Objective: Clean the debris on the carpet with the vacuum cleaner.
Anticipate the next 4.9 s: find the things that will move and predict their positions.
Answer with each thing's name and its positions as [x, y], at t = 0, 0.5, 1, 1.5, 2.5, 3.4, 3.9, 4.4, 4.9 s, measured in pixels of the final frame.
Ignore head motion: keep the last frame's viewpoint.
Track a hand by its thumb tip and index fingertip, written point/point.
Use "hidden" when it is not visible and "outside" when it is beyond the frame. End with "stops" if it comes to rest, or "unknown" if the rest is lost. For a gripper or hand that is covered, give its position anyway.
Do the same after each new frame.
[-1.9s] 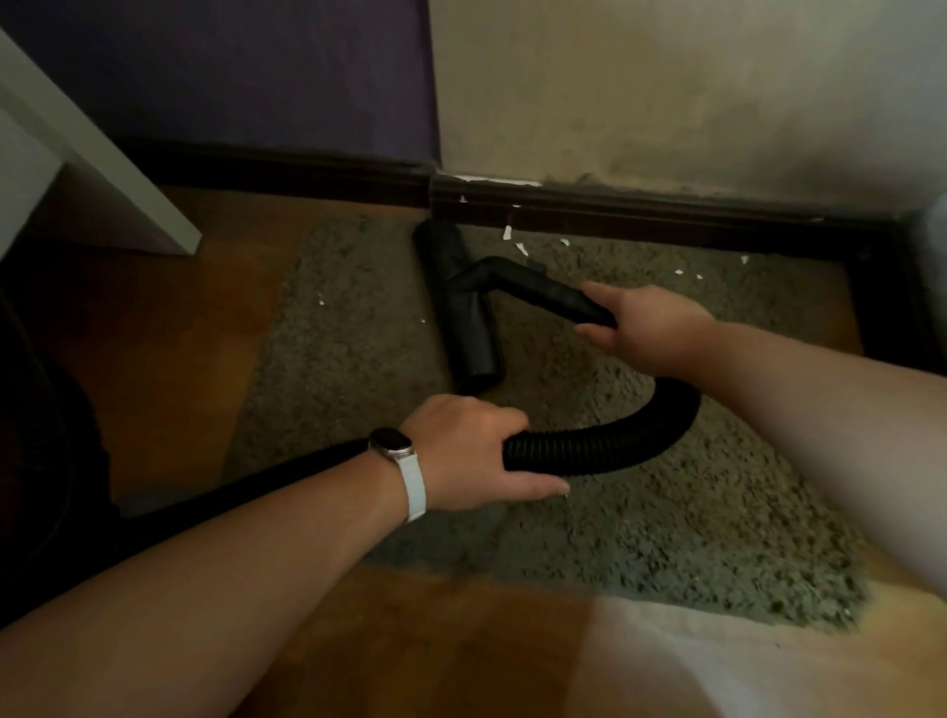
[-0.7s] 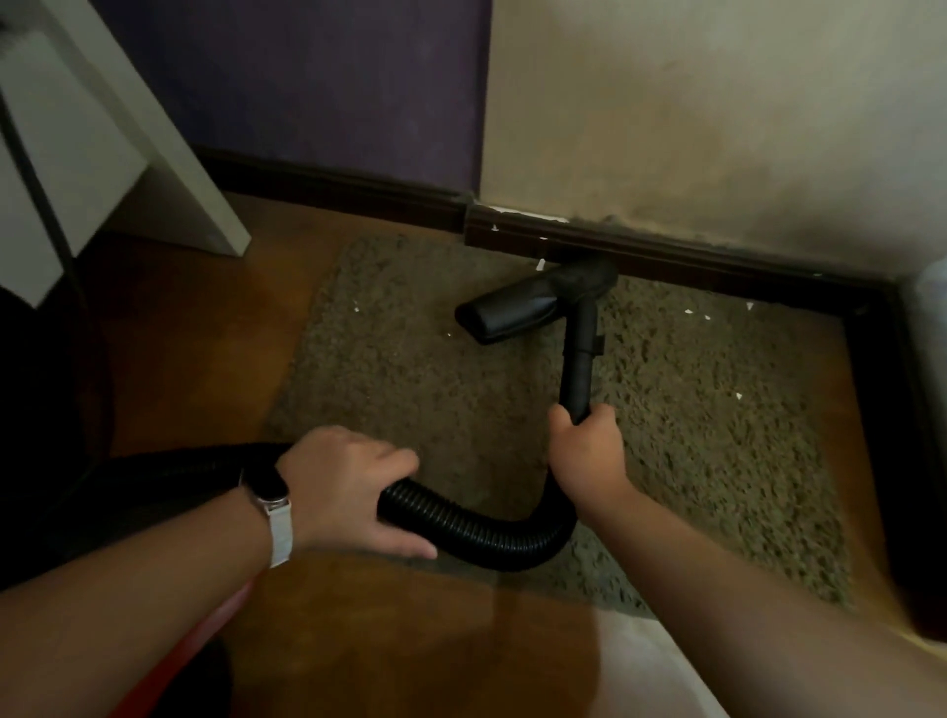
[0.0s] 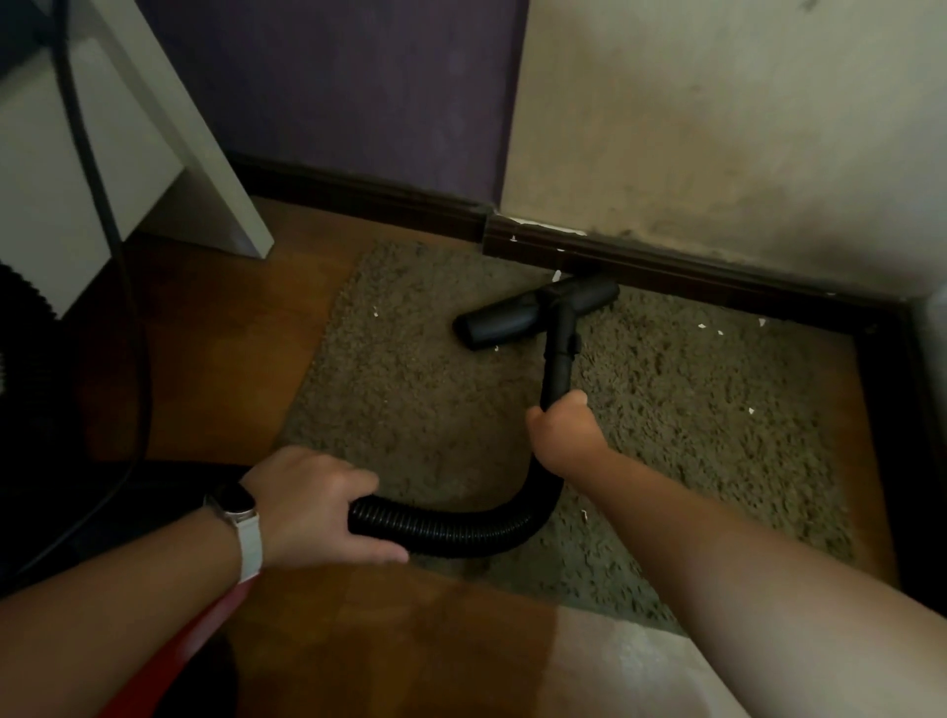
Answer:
black vacuum hose with floor nozzle: [558, 360] [598, 375] [597, 314] [634, 346] [614, 331] [651, 303] [693, 334] [618, 318] [520, 318]
left hand: [399, 559]/[365, 508] [479, 581]/[430, 519] [587, 498]/[520, 469] [623, 506]/[555, 471] [616, 511]/[542, 478] [683, 418]/[633, 403] [701, 457]/[649, 435] [677, 481]/[615, 459] [591, 491]/[532, 477]
right hand: [551, 417]/[555, 414] [588, 432]/[604, 433] [605, 354]/[613, 350] [636, 390]/[648, 386] [620, 366]/[639, 366] [666, 333]/[672, 321] [699, 368]/[711, 365] [633, 344]/[637, 331] [528, 341]/[536, 335]

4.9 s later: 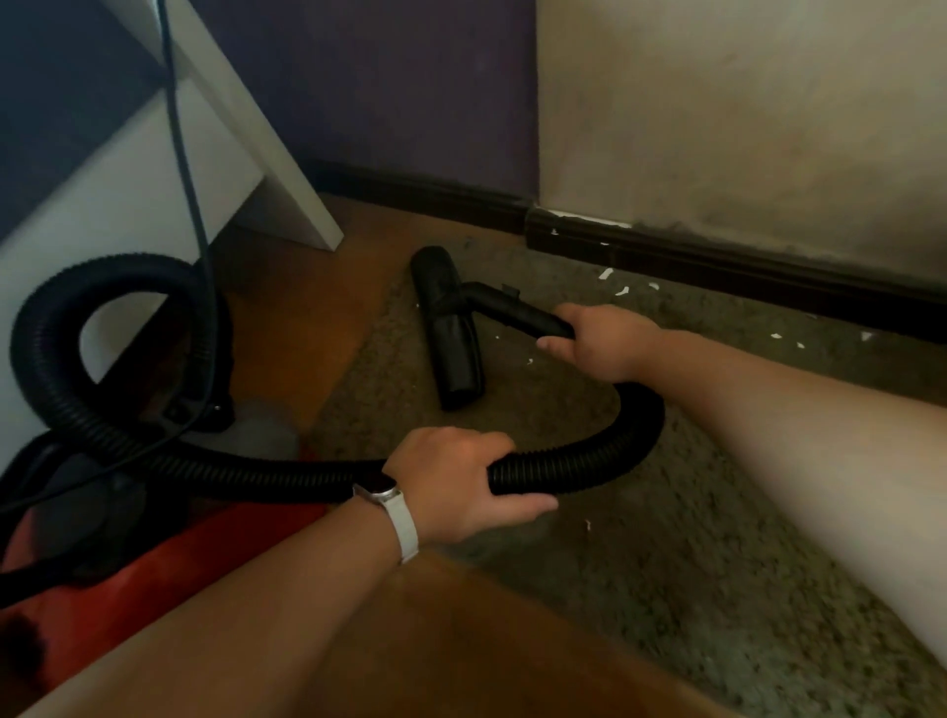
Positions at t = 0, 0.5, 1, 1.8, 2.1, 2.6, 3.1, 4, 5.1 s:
black vacuum hose with floor nozzle: [521, 314] [526, 305] [709, 347] [672, 399] [596, 378] [534, 350] [546, 356] [550, 304] [572, 327]
left hand: [551, 496]/[507, 473] [533, 484]/[488, 470] [678, 534]/[624, 493] [454, 566]/[427, 509] [381, 555]/[365, 494] [324, 468]/[308, 436] [447, 458]/[431, 448] [435, 391]/[417, 402] [440, 423]/[431, 424]
right hand: [539, 337]/[554, 332] [545, 332]/[568, 324] [720, 384]/[742, 381] [630, 437]/[652, 452] [560, 420]/[568, 436] [500, 359]/[494, 379] [525, 375]/[554, 379] [457, 365]/[477, 334] [473, 393]/[490, 362]

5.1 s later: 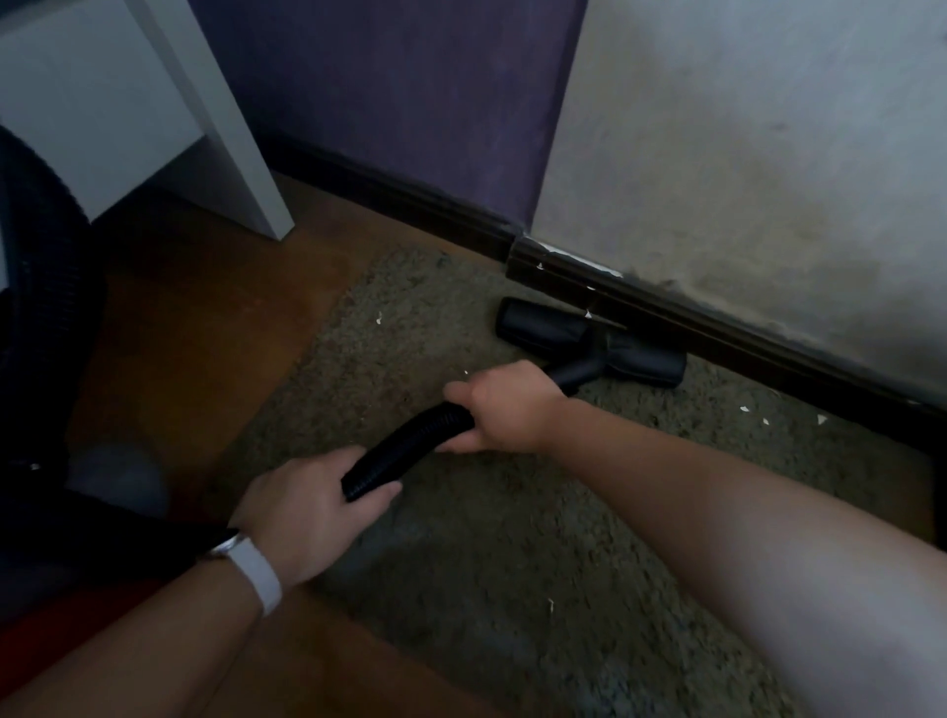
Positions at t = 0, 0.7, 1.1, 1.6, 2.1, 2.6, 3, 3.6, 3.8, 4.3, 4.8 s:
black vacuum hose with floor nozzle: [559, 380] [561, 370] [572, 399] [592, 371] [597, 361] [605, 448] [654, 484] [720, 495] [703, 500] [696, 453] [730, 453]
left hand: [396, 480]/[382, 477] [413, 435]/[402, 430] [407, 502]/[400, 493] [422, 473]/[412, 467] [422, 436]/[419, 438] [410, 569]/[401, 559] [464, 647]/[449, 611] outside/[608, 660] outside/[624, 693] outside/[596, 658] outside/[667, 647]
right hand: [436, 441]/[457, 404] [448, 412]/[466, 381] [456, 470]/[474, 425] [471, 437]/[483, 396] [472, 410]/[493, 377] [479, 535]/[496, 483] [535, 592]/[522, 512] [650, 512]/[685, 513] [654, 552]/[676, 524] [710, 519]/[698, 446] [737, 503]/[750, 489]

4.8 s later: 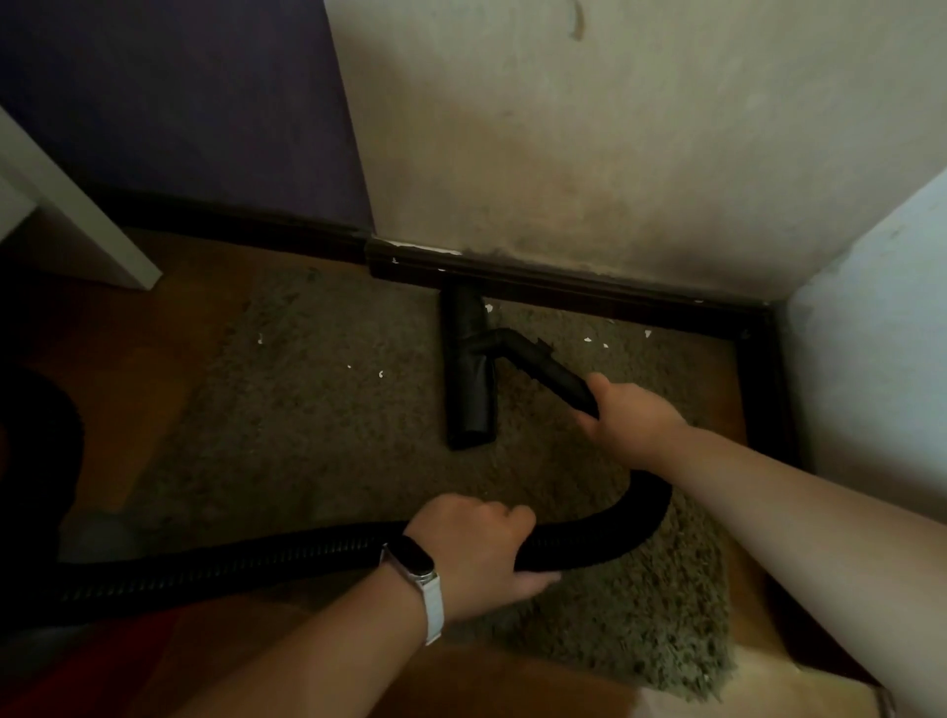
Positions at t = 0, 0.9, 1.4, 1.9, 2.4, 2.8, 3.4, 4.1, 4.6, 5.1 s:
black vacuum hose with floor nozzle: [547, 370] [623, 387] [692, 438] [715, 498] [596, 405] [560, 355] [633, 400] [603, 390] [657, 434] [622, 401]
left hand: [560, 565]/[522, 529] [562, 559]/[521, 525] [576, 586]/[540, 544] [563, 640]/[538, 583] [512, 607]/[482, 556] [529, 552]/[484, 523] [547, 576]/[511, 536] [526, 569]/[489, 524] [533, 588]/[498, 541] [516, 576]/[482, 534]
right hand: [571, 410]/[583, 397] [640, 428]/[650, 423] [696, 489]/[711, 489] [713, 556]/[727, 562] [612, 448]/[626, 445] [582, 384]/[598, 382] [645, 441]/[656, 443] [615, 426]/[628, 426] [665, 472]/[678, 479] [630, 439]/[644, 445]

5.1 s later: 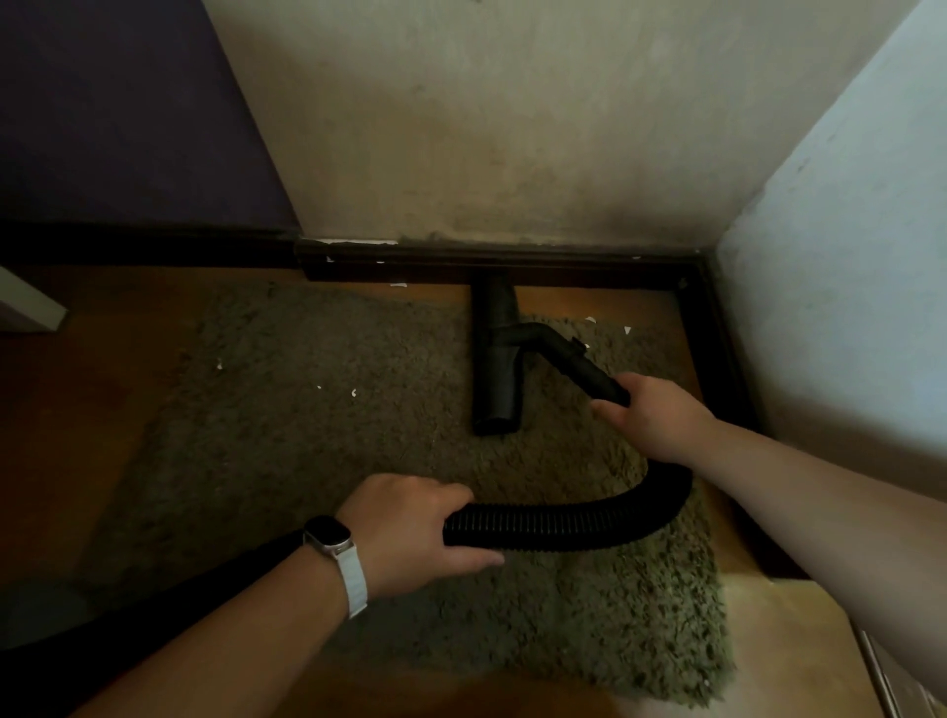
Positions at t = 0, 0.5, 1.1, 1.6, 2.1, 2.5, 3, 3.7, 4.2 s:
black vacuum hose with floor nozzle: [577, 364] [649, 404] [702, 429] [703, 412] [668, 426] [696, 429] [664, 404] [667, 393] [661, 409]
left hand: [501, 553]/[463, 519] [544, 566]/[512, 524] [558, 572]/[525, 524] [545, 552]/[512, 506] [528, 594]/[506, 531] [541, 588]/[513, 534] [535, 585]/[509, 532] [532, 568]/[505, 518] [515, 575]/[492, 524]
right hand: [590, 400]/[604, 404] [655, 448]/[667, 452] [696, 470]/[708, 477] [685, 444]/[699, 460] [663, 469]/[674, 478] [685, 467]/[700, 485] [663, 440]/[677, 442] [661, 429]/[677, 433] [654, 445]/[665, 451]

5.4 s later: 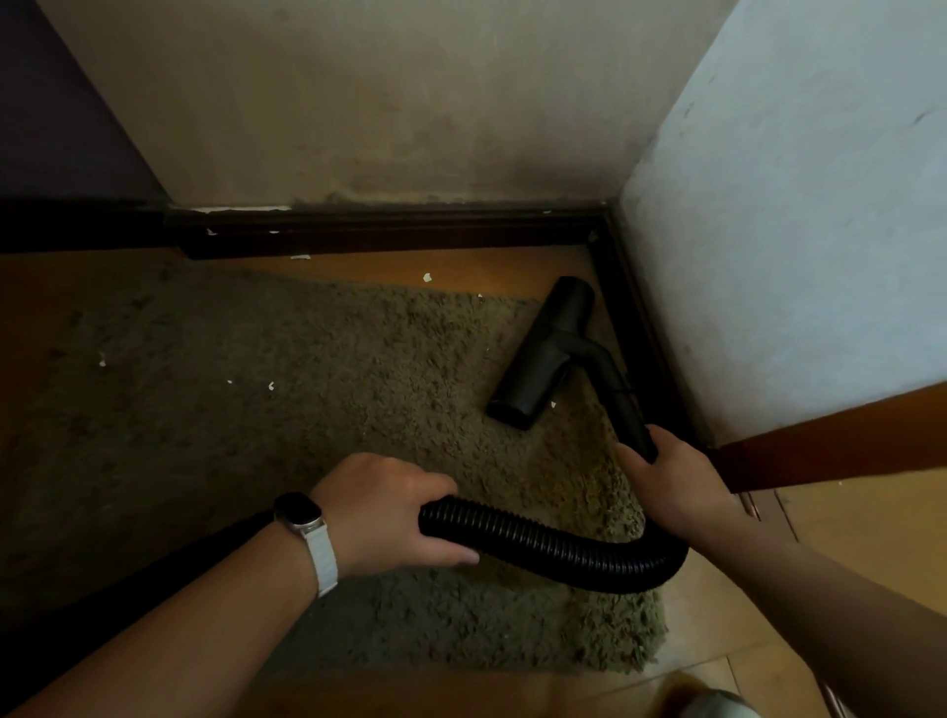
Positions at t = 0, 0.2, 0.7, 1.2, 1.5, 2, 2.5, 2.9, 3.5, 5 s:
black vacuum hose with floor nozzle: [616, 395] [613, 414] [682, 450] [616, 436] [578, 424] [627, 407] [550, 374] [446, 343] [381, 326] [382, 397]
left hand: [476, 554]/[454, 506] [507, 577]/[478, 529] [572, 605]/[531, 554] [522, 601]/[491, 550] [498, 593]/[469, 545] [509, 574]/[477, 528] [396, 547]/[379, 502] [158, 531]/[169, 493] [84, 568]/[79, 557] [377, 598]/[326, 560]
right hand: [615, 442]/[622, 445] [624, 461]/[624, 444] [699, 506]/[706, 466] [634, 492]/[641, 453] [592, 474]/[599, 445] [631, 452]/[637, 430] [545, 415]/[557, 418] [433, 381]/[446, 391] [381, 379]/[403, 363] [433, 434]/[418, 410]

